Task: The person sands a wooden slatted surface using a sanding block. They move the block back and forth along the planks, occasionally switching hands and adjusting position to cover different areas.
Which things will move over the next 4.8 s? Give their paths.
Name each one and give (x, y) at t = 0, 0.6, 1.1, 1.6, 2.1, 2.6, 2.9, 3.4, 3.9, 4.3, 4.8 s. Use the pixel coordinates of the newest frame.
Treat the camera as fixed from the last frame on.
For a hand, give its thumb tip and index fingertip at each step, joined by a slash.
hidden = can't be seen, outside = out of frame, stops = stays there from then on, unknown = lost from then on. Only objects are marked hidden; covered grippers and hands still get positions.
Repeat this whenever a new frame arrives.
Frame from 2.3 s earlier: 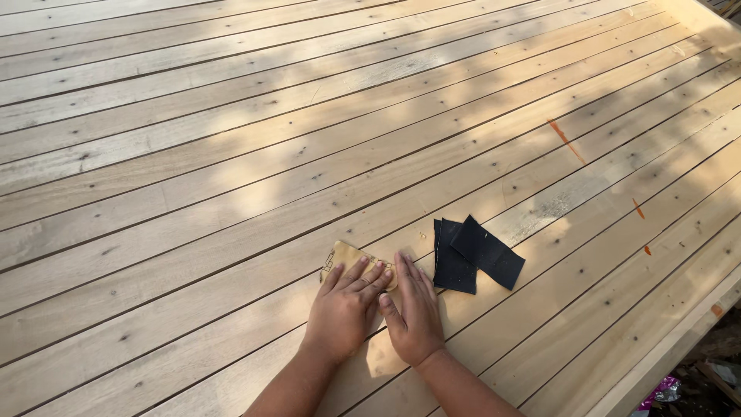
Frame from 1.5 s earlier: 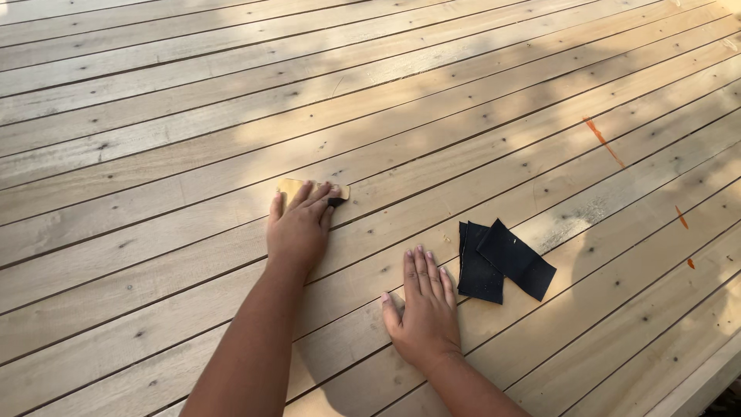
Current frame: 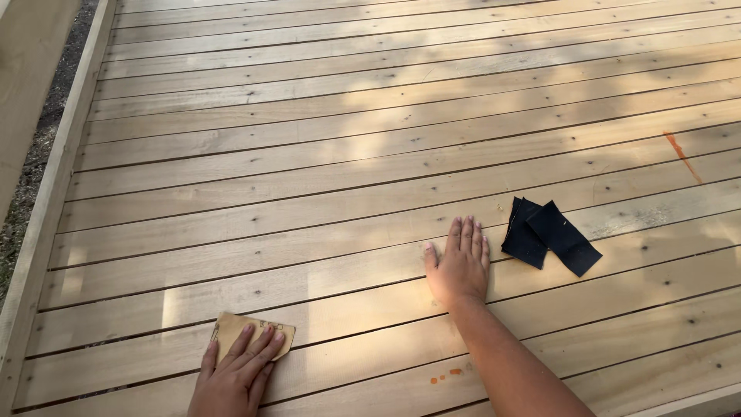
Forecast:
tan folded sandpaper pad: (249, 341) (245, 206) (263, 281) (223, 317) (425, 313) (290, 338) (494, 322) outside (499, 350) outside (499, 346)
left hand: (274, 362)/(285, 325) (267, 212)/(272, 189) (281, 297)/(294, 270) (246, 334)/(260, 305) (441, 350)/(457, 331) (309, 367)/(324, 338) (520, 366)/(529, 350) outside/(210, 410) (521, 411)/(521, 407) outside (523, 400)/(536, 375)
right hand: (429, 245)/(462, 216) (402, 270)/(437, 234) (403, 264)/(435, 229) (436, 305)/(441, 269) (506, 349)/(520, 311) (521, 353)/(539, 314) (519, 351)/(536, 313) (519, 339)/(530, 304) (527, 339)/(535, 304) (531, 344)/(537, 309) (535, 349)/(541, 314)

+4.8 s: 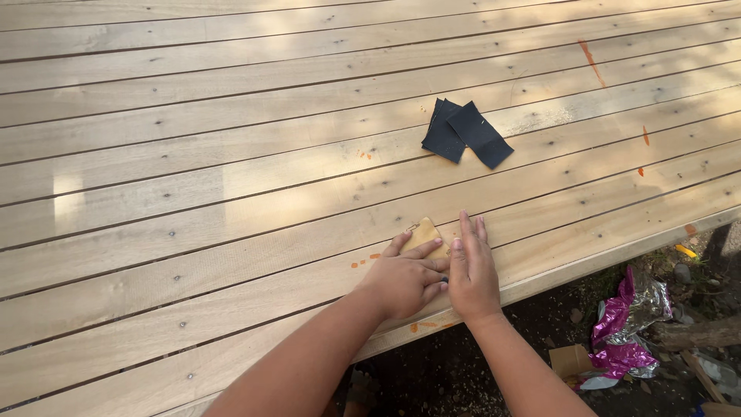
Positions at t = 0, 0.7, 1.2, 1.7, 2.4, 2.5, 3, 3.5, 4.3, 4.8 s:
tan folded sandpaper pad: (424, 243) (189, 264) (337, 196) (203, 250) (96, 298) (63, 321) (427, 240) (118, 355) (293, 314) (314, 315)
left hand: (443, 285)/(456, 265) (204, 295)/(229, 273) (350, 227)/(368, 218) (222, 279)/(244, 259) (131, 317)/(153, 289) (104, 333)/(125, 305) (441, 291)/(445, 288) (126, 389)/(161, 362) (339, 314)/(324, 319) (342, 337)/(345, 310)
right hand: (455, 241)/(462, 214) (407, 185)/(406, 162) (414, 186)/(418, 162) (429, 185)/(422, 166) (419, 232)/(425, 213) (429, 236)/(427, 216) (448, 246)/(452, 209) (331, 289)/(334, 259) (402, 350)/(407, 318) (462, 291)/(464, 259)

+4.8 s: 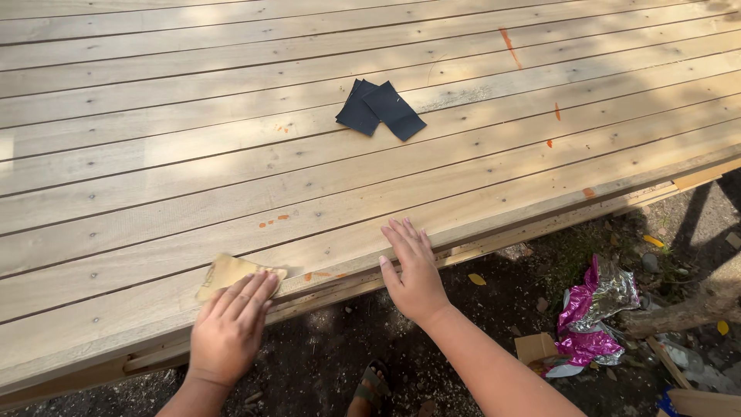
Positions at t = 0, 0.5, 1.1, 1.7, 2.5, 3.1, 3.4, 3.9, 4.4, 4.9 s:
tan folded sandpaper pad: (240, 280) (155, 282) (174, 209) (292, 183) (293, 127) (205, 91) (201, 62) (195, 44) (57, 36) (271, 11)
left hand: (268, 302)/(271, 277) (190, 299)/(207, 272) (199, 237)/(212, 216) (300, 216)/(317, 199) (313, 153)/(322, 138) (234, 107)/(237, 90) (225, 80)/(232, 67) (224, 58)/(228, 45) (88, 41)/(95, 28) (293, 20)/(296, 10)
right hand: (383, 259)/(386, 228) (378, 257)/(376, 243) (331, 223)/(337, 199) (333, 172)/(339, 151) (320, 147)/(328, 124) (298, 104)/(311, 85) (292, 92)/(312, 73) (292, 75)/(305, 66) (286, 76)/(306, 64) (284, 79)/(304, 64)

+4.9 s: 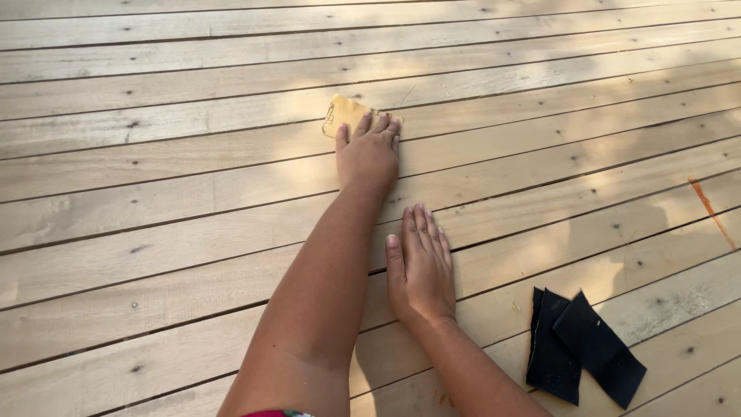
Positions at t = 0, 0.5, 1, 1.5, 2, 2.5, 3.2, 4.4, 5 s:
tan folded sandpaper pad: (360, 122) (9, 186) (338, 116) (168, 146) (263, 130) (245, 139) outside (203, 164) (53, 267)
left hand: (390, 137)/(390, 119) (62, 173)/(70, 157) (369, 131)/(372, 119) (210, 151)/(211, 127) (295, 145)/(302, 130) (281, 149)/(282, 130) (13, 183)/(18, 162) (242, 174)/(245, 151) (110, 258)/(118, 224)
right hand: (394, 238)/(412, 206) (391, 234)/(414, 204) (393, 239)/(413, 208) (386, 237)/(411, 206) (386, 240)/(412, 205) (386, 241)/(414, 207) (390, 237)/(416, 202) (385, 235)/(406, 204) (357, 305)/(388, 253)

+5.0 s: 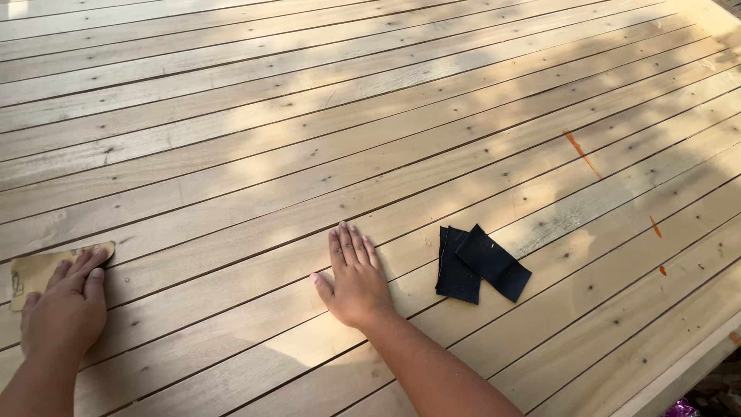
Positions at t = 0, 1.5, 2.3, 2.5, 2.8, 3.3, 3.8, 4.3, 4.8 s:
tan folded sandpaper pad: (58, 273) (361, 324) (375, 342) (378, 352) outside (485, 331) outside (432, 405) (517, 367)
left hand: (103, 261)/(107, 236) (385, 359)/(392, 331) (412, 370)/(414, 338) (411, 385)/(412, 354) outside (497, 401)/(504, 379) outside outside (468, 255)/(433, 223)
right hand: (317, 274)/(337, 228) (410, 367)/(419, 320) (426, 349)/(420, 315) (446, 367)/(446, 324) (477, 383)/(482, 336) (505, 406)/(511, 354) (562, 392)/(598, 379) (563, 408)/(592, 388) (507, 382)/(553, 348)

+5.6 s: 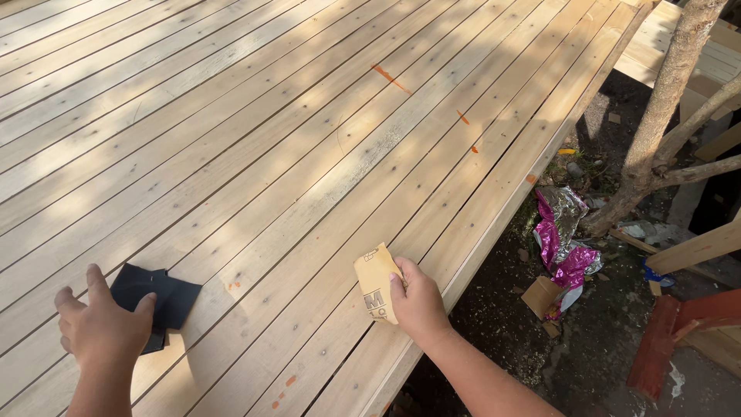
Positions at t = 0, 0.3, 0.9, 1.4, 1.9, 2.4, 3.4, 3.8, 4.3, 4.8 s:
tan folded sandpaper pad: (381, 284) (317, 323) (363, 357) (467, 219) (336, 382) (464, 214) (455, 216) (312, 388) (451, 209) (338, 386)
stack of black sandpaper sheets: (148, 303) (139, 318) stops
left hand: (153, 293)/(87, 263) (325, 366)/(316, 291) (356, 398)/(374, 371) (472, 246)/(483, 226) (362, 379)/(379, 353) (466, 238)/(479, 220) (460, 239)/(474, 221) (326, 405)/(346, 378) (459, 233)/(469, 216) (347, 409)/(364, 382)
right hand: (392, 277)/(394, 263) (333, 322)/(333, 306) (430, 286)/(455, 256) (435, 300)/(459, 269) (429, 287)/(458, 263) (429, 295)/(456, 270) (434, 297)/(460, 271) (437, 290)/(462, 264) (441, 295)/(465, 268) (438, 287)/(463, 262)

